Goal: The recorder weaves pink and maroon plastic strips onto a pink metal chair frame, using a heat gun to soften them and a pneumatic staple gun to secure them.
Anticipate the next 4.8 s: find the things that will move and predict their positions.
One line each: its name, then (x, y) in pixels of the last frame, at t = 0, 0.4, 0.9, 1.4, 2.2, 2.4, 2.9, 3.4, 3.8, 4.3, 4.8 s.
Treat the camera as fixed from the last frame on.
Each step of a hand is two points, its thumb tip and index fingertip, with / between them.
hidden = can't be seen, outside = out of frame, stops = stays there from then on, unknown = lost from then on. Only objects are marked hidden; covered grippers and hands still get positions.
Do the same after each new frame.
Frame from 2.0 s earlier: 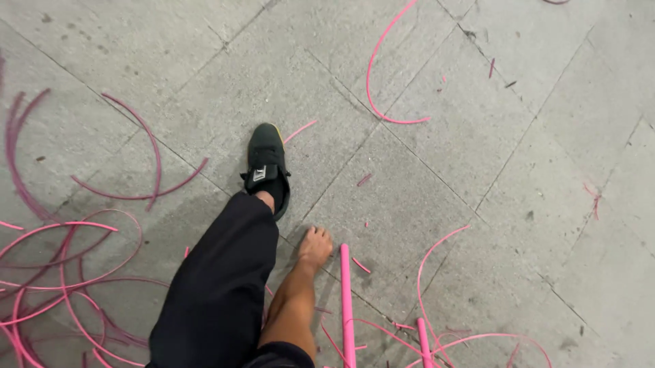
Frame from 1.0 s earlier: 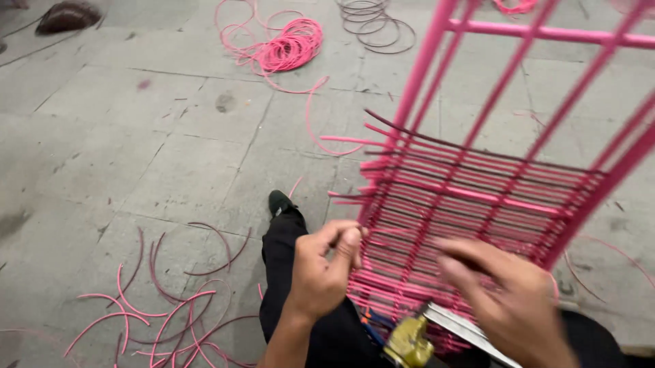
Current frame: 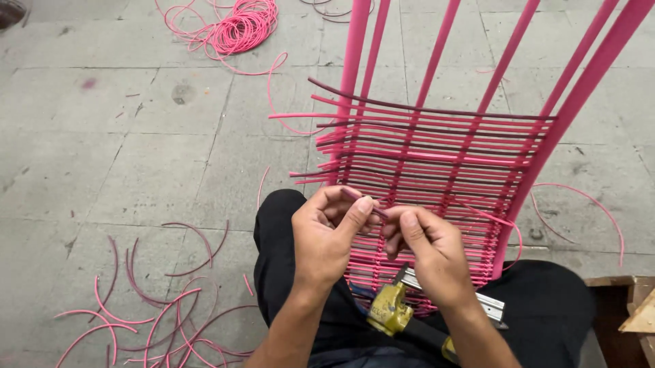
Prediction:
yellow pneumatic staple gun: (418, 313) (418, 313) (418, 313) (418, 313) (418, 313) (418, 313) (420, 299) (408, 280) (397, 197) (383, 188) (386, 188)
pink metal chair frame with woven strips: (435, 160) (435, 160) (435, 160) (430, 149) (427, 146) (426, 144) (430, 140) (424, 145) (417, 148) stops
short maroon strip piece: (366, 205) (356, 196) (354, 172) (342, 127) (345, 117) (344, 115) (346, 107) (349, 114) hidden hidden hidden
left hand: (364, 201)/(362, 195) (359, 195)/(355, 189) (365, 171)/(357, 164) (334, 119)/(326, 113) (338, 113)/(327, 114) (338, 113)/(326, 115) (341, 106)/(327, 112) (344, 113)/(328, 119) (342, 120)/(326, 126) stops
right hand: (407, 214)/(385, 214) (386, 203)/(372, 201) (375, 170)/(374, 175) (355, 129)/(350, 135) (362, 136)/(360, 139) (371, 173)/(365, 176) (408, 333)/(419, 278) (418, 315)/(425, 263) (357, 220)/(362, 234) (345, 204)/(346, 221) (346, 208)/(347, 219)

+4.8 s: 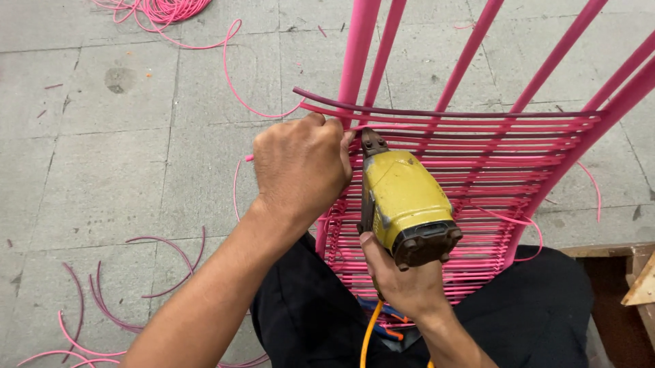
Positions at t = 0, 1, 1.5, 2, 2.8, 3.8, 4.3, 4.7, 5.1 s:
yellow pneumatic staple gun: (407, 208) (417, 203) (410, 203) (412, 300) (433, 248) (409, 211) (408, 207) (407, 289) (429, 327)
pink metal chair frame with woven strips: (455, 162) (459, 157) (458, 157) (464, 167) (458, 167) (457, 166) (459, 165) (463, 174) (475, 177)
left hand: (352, 137)/(331, 144) (355, 134)/(334, 139) (355, 132)/(332, 139) (354, 133)/(332, 138) (357, 135)/(336, 143) (356, 139)/(335, 147) (359, 137)/(338, 145) (353, 140)/(328, 143) (293, 175)/(267, 181)
right hand: (364, 239)/(367, 253) (378, 238)/(380, 231) (365, 236)/(367, 224) (407, 314)/(408, 240) (395, 282)/(388, 261) (368, 239)/(370, 237) (369, 236)/(372, 221) (413, 312)/(407, 259) (434, 367)/(425, 310)

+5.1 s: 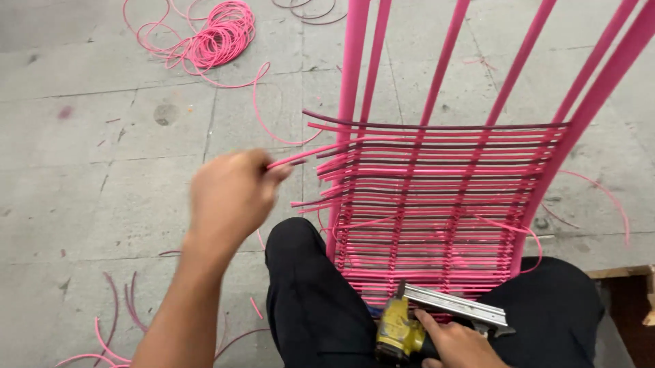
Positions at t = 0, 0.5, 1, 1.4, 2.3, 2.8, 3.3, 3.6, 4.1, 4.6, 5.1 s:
yellow pneumatic staple gun: (422, 323) (415, 324) (415, 324) (415, 324) (420, 324) (406, 211) (384, 197) (382, 196) (383, 194) (357, 212) (429, 330)
pink metal chair frame with woven strips: (442, 173) (442, 173) (442, 173) (445, 166) (440, 168) (432, 171) (432, 170) (432, 170) (430, 167) (431, 179) (444, 178)
short maroon strip piece: (293, 163) (362, 197) (352, 144) (355, 142) (357, 134) (351, 137) hidden hidden hidden (353, 142) (316, 157)
left hand: (291, 169)/(271, 175) (361, 196)/(350, 195) (348, 137)/(336, 128) (345, 136)/(335, 139) (349, 135)/(334, 140) (345, 138)/(330, 141) (345, 143)/(328, 147) (344, 142)/(329, 147) (344, 139)/(328, 144) (344, 143)/(325, 146) (308, 157)/(284, 166)
right hand: (429, 365)/(420, 309) (378, 194)/(369, 187) (363, 144)/(355, 147) (367, 147)/(359, 148) outside/(414, 297) (376, 263)/(384, 261) (354, 239)/(360, 252) (353, 239)/(358, 254) (359, 242)/(363, 250) (358, 253)/(360, 226) (427, 366)/(428, 312)

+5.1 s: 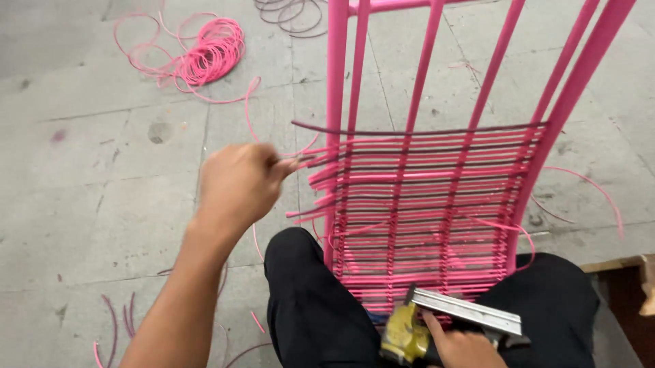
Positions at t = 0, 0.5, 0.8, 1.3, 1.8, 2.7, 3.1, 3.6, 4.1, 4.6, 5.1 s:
yellow pneumatic staple gun: (428, 327) (417, 320) (417, 320) (417, 320) (417, 320) (425, 324) (399, 226) (369, 203) (374, 204) (370, 206) (381, 291)
short maroon strip piece: (305, 162) (363, 200) (341, 169) (333, 144) (342, 136) (344, 137) (343, 146) hidden hidden hidden (345, 142)
left hand: (297, 162)/(275, 172) (361, 203)/(347, 206) (335, 160)/(321, 142) (322, 148)/(315, 146) (331, 144)/(313, 145) (336, 144)/(316, 146) (332, 150)/(314, 155) (323, 161)/(315, 162) (327, 155)/(313, 160) (338, 151)/(317, 155) (336, 150)/(312, 148)
right hand: (429, 364)/(427, 310) (375, 208)/(365, 201) (362, 160)/(352, 160) (348, 144)/(340, 148) (377, 191)/(360, 203) (426, 365)/(422, 300) (382, 279)/(391, 273) (353, 239)/(358, 260) (365, 253)/(351, 235) (346, 239)/(347, 229) (386, 306)/(382, 249)

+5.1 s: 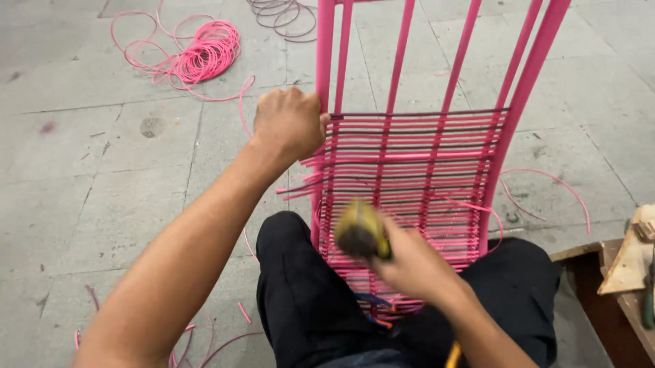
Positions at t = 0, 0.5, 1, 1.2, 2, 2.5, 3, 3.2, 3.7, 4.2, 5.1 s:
yellow pneumatic staple gun: (363, 233) (409, 299) stops
pink metal chair frame with woven strips: (407, 158) (402, 148) (402, 148) (402, 148) (402, 148) (407, 142) (401, 144) (404, 145) (407, 143) (410, 150) (403, 146)
short maroon strip piece: (336, 117) (272, 132) hidden hidden hidden hidden hidden hidden hidden hidden hidden
thin pink binding strip: hidden (438, 240) (438, 240) (432, 244) (424, 241) (437, 237) (406, 207) (393, 200) (411, 202) (410, 203) hidden
left hand: (327, 123)/(305, 121) (263, 134)/(250, 144) (318, 245)/(321, 245) (329, 248)/(332, 245) (350, 160)/(350, 132) (306, 104)/(312, 98) (316, 108)/(320, 94) (346, 120)/(363, 87) (351, 124)/(364, 90) (308, 123)/(299, 100) (301, 101)/(309, 95)
right hand: (369, 260)/(366, 211) (411, 328)/(403, 284) (411, 307)/(402, 283) (427, 273)/(425, 254) (416, 254)/(410, 261) (434, 257)/(427, 266) (422, 219)/(411, 222) (404, 220)/(394, 224) (431, 204)/(420, 211) (431, 189)/(421, 195) (351, 117)/(336, 101)

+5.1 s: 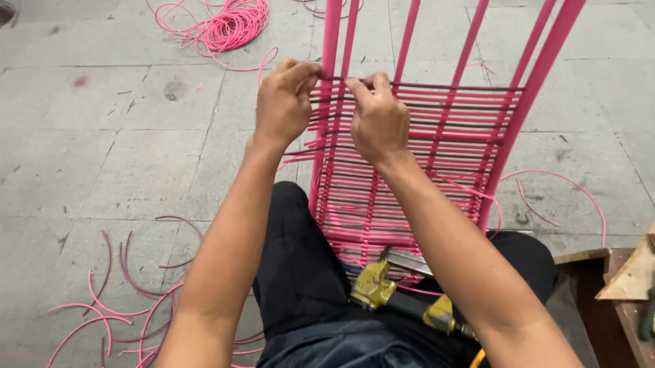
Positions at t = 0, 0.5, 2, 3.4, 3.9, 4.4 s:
left hand: (313, 75)/(321, 69) (312, 75)/(322, 69) (352, 104)/(361, 81) (306, 74)/(308, 72) stops
right hand: (362, 97)/(348, 78) (356, 94)/(340, 67) (424, 180)/(417, 172) (362, 81)/(359, 71) (351, 80)/(352, 79) (353, 83)/(352, 83)

